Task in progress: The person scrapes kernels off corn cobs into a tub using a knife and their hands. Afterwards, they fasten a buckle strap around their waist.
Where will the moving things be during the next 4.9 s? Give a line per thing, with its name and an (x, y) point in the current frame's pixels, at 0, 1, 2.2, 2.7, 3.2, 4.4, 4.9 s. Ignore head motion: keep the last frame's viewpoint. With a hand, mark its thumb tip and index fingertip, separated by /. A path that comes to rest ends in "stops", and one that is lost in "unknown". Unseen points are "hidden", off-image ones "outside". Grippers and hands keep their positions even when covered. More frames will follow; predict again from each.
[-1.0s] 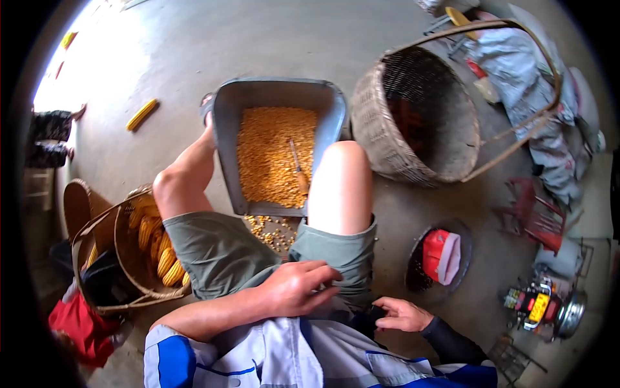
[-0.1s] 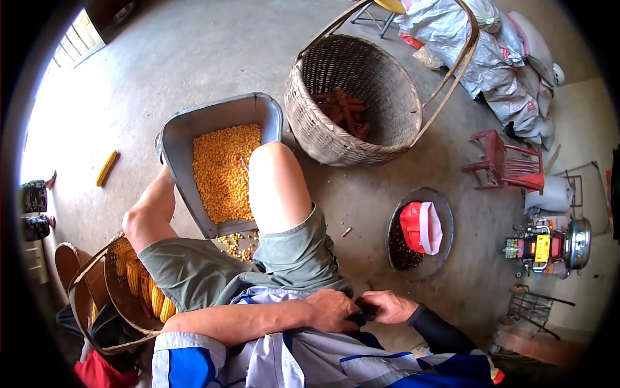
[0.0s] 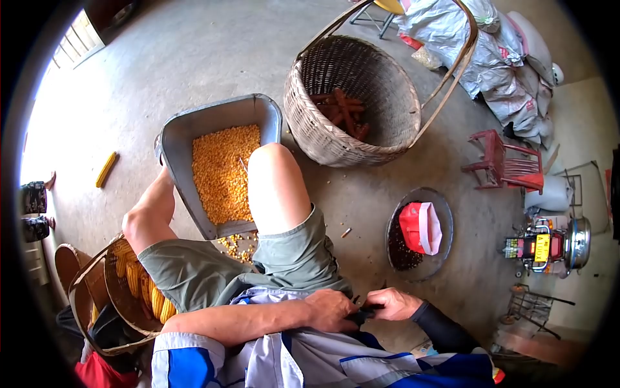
black buckle strap: (362, 312) (342, 298) (349, 290) (354, 302) (358, 300) (331, 297) (342, 301)
left hand: (354, 327)/(351, 319) (340, 242)/(342, 231) (344, 321)/(339, 314) (345, 318)/(341, 308) (350, 317)/(345, 301) (316, 314)/(320, 297) (321, 317)/(322, 307)
right hand: (368, 317)/(364, 309) (368, 316)/(370, 318) (358, 276)/(363, 266) (355, 319)/(360, 318) (385, 278)/(378, 277) (327, 219)/(316, 223) (357, 254)/(363, 241)

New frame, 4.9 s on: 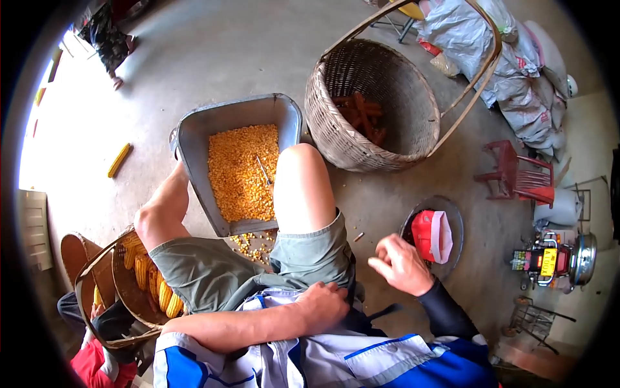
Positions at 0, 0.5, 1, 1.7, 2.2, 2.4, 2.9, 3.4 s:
black buckle strap: (355, 307) (347, 300) (349, 301) (364, 295) (339, 262) (338, 257) (322, 264) (299, 280)
left hand: (333, 322)/(335, 311) (332, 303)/(326, 293) (333, 309)/(332, 299) (195, 213)/(205, 218) (339, 289)/(334, 282) (331, 280)/(332, 266) (297, 278)/(291, 252) (234, 321)/(228, 317)
right hand: (373, 262)/(380, 249) (362, 325)/(355, 311) (361, 326)/(347, 308) (367, 303)/(364, 292) (333, 303)/(320, 290) (325, 304)/(310, 288) (319, 271)/(313, 278) (324, 265)/(314, 271)

